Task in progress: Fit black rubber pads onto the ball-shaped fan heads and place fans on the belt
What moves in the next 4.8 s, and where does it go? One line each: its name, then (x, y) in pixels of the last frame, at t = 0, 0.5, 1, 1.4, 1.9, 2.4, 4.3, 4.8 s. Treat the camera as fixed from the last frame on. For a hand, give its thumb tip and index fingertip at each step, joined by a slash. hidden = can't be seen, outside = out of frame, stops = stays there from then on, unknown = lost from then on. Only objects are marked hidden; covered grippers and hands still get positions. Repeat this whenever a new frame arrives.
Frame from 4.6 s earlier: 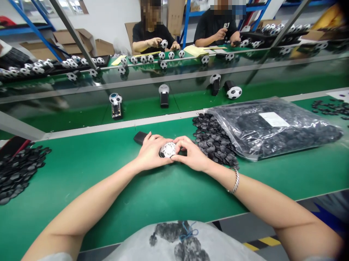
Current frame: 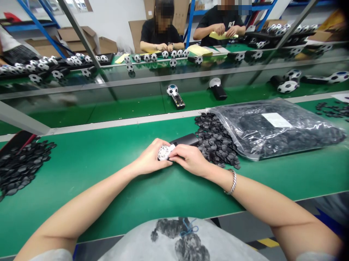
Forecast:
soccer-ball fan with black handle: (176, 146) (174, 145) (169, 125) (140, 96) (133, 85) (147, 90) (207, 81) (207, 81)
left hand: (171, 163)/(171, 148) (168, 160)/(171, 147) (160, 136)/(157, 126) (143, 106)/(138, 100) (135, 66)/(125, 65) (152, 99)/(141, 93) (212, 120)/(211, 114) (209, 128)/(207, 120)
right hand: (172, 157)/(170, 158) (170, 157)/(171, 157) (172, 158)/(171, 158) (172, 164)/(171, 162) (167, 166)/(168, 162) (164, 162)/(164, 159) (248, 184)/(249, 170) (300, 122)/(314, 113)

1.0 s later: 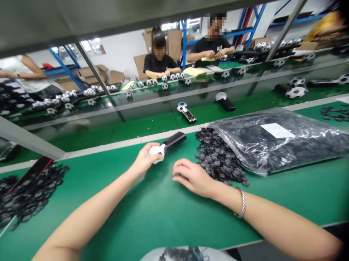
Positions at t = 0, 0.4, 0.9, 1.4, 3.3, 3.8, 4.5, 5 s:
soccer-ball fan with black handle: (166, 146) (143, 119) (137, 110) (149, 112) (198, 104) stops
left hand: (162, 154)/(159, 145) (146, 126)/(141, 121) (138, 94)/(130, 94) (155, 118)/(144, 114) (212, 134)/(211, 129) (209, 143)/(207, 135) (210, 148)/(208, 136) (203, 146)/(199, 134)
right hand: (174, 177)/(173, 177) (175, 183)/(175, 181) (171, 186)/(172, 181) (169, 181)/(168, 177) (250, 204)/(246, 188) (300, 133)/(314, 122) (299, 133)/(308, 126) (224, 177)/(216, 169)

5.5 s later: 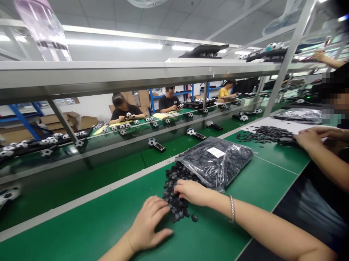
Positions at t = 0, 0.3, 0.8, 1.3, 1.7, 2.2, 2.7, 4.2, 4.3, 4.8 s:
soccer-ball fan with black handle: (5, 199) (5, 199) (5, 199) (5, 199) (5, 199) (5, 199) (5, 199) (5, 199) (74, 177) (107, 174)
left hand: (168, 230)/(169, 207) (169, 222)/(172, 212) (172, 222)/(169, 208) (171, 218)/(168, 207) (170, 219)/(158, 225) (170, 221)/(159, 227) (169, 220)/(158, 226) (105, 173)/(93, 168) (92, 173)/(78, 172) (101, 188)/(105, 176)
right hand: (180, 196)/(175, 195) (170, 204)/(166, 198) (170, 198)/(171, 199) (169, 198)/(169, 196) (167, 197)/(166, 200) (167, 199)/(163, 202) (167, 196)/(162, 199) (172, 202)/(169, 198) (170, 201)/(168, 197) (163, 194)/(159, 195)

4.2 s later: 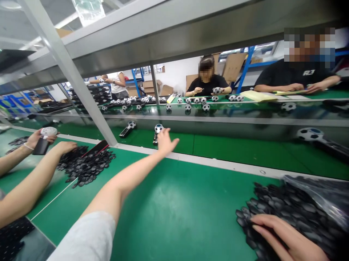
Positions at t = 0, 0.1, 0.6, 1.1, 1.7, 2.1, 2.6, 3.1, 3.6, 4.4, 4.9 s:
soccer-ball fan with black handle: (158, 134) (159, 134) (182, 146) (208, 197) (210, 205) (208, 206) (208, 206) (211, 205) (211, 205) (201, 191) (201, 189)
black rubber pad: hidden hidden hidden (237, 204) (237, 207) (228, 214) (225, 214) (222, 215) (222, 215) (201, 203) (201, 202)
left hand: (178, 141)/(170, 132) (168, 135)/(159, 129) (172, 152)/(177, 144) (196, 207)/(205, 187) (210, 213)/(220, 187) (212, 216)/(221, 188) (222, 222)/(221, 188) (222, 219)/(220, 189) (221, 217)/(221, 191) (193, 193)/(218, 191) (195, 202)/(217, 191)
right hand: (259, 233)/(252, 221) (259, 232)/(252, 221) (258, 221)/(246, 213) (241, 205)/(235, 202) (244, 211)/(235, 209) (237, 217)/(230, 216) (227, 218)/(224, 219) (225, 216)/(224, 197) (226, 214)/(225, 197) (234, 217)/(234, 213) (230, 221)/(224, 218)

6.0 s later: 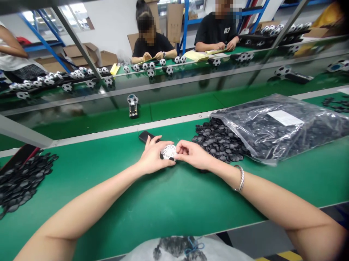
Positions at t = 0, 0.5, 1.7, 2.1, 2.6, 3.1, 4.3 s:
soccer-ball fan with black handle: (158, 146) (166, 145) stops
black rubber pad: (172, 159) (164, 160) hidden hidden hidden hidden hidden
black rubber pad: hidden (185, 150) (174, 162) (173, 162) (172, 162) (174, 161) (172, 162)
left hand: (174, 164)/(173, 144) (174, 168)/(178, 145) (178, 170)/(180, 153) (177, 169)/(179, 149) (175, 166)/(178, 148) (174, 169)/(178, 146) (175, 169)/(173, 146)
right hand: (175, 156)/(179, 153) (190, 152)/(188, 151) (176, 161)/(177, 161) (173, 163)/(177, 161) (172, 163)/(177, 158) (177, 160)/(177, 161) (185, 151)/(184, 149)

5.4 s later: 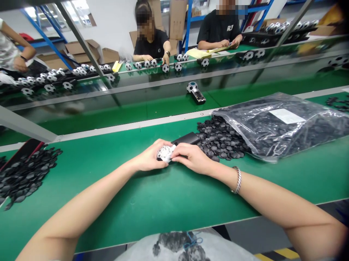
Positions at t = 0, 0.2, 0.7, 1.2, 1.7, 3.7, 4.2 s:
soccer-ball fan with black handle: (176, 146) (176, 144) (175, 147) (175, 147) (175, 147) (151, 99) (155, 101)
left hand: (167, 164)/(173, 146) (171, 165)/(173, 147) (166, 162)/(172, 148) (167, 165)/(172, 148) (167, 163)/(172, 147) (153, 106)/(149, 101) (156, 105)/(153, 103)

